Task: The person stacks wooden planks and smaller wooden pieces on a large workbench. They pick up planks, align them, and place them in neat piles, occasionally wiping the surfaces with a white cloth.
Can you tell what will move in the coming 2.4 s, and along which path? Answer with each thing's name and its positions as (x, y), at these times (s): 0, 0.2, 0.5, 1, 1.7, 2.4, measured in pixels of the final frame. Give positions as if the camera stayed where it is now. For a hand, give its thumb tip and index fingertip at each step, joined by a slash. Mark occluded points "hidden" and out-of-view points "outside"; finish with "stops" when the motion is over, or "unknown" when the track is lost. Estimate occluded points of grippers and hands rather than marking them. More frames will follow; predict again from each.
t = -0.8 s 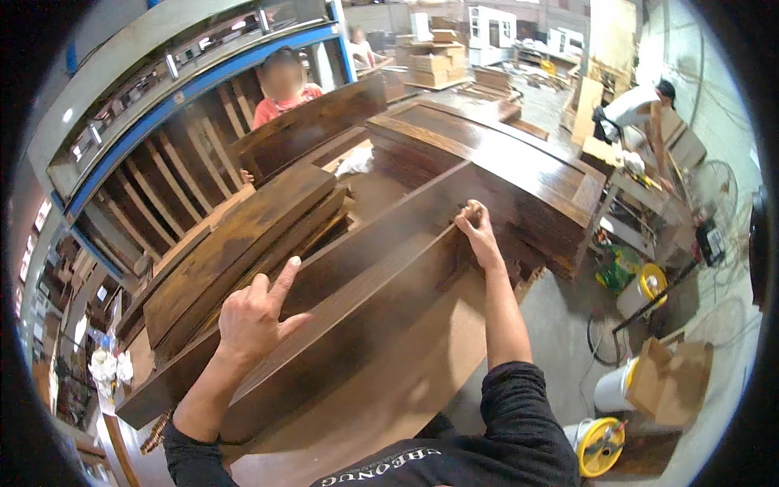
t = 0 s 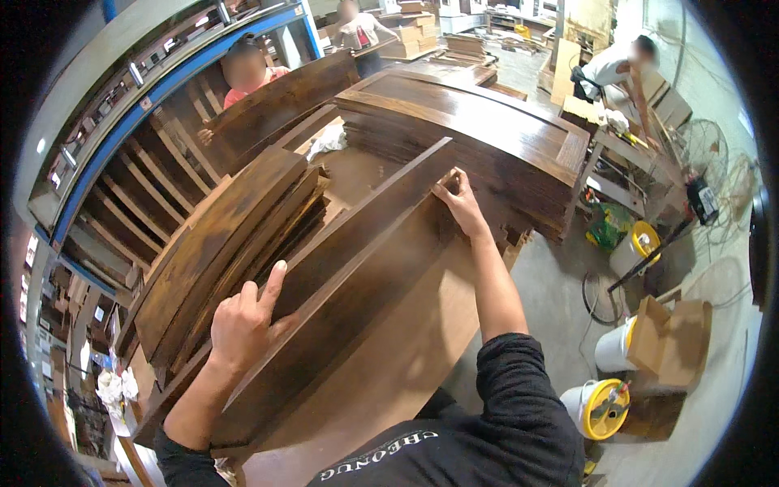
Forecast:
long dark wooden plank with a ledge strip: (338, 278) (341, 277) (349, 268) (345, 275) (291, 352) (243, 411)
left hand: (290, 320)/(282, 264) (290, 323)/(282, 268) (291, 329)/(286, 276) (300, 333)/(299, 287) (192, 471)/(171, 484) (159, 459)/(138, 450)
right hand: (436, 187)/(447, 169) (451, 160)/(467, 139) (422, 79)/(427, 84) (392, 101)/(398, 105) (339, 219)/(359, 227) (226, 410)/(223, 389)

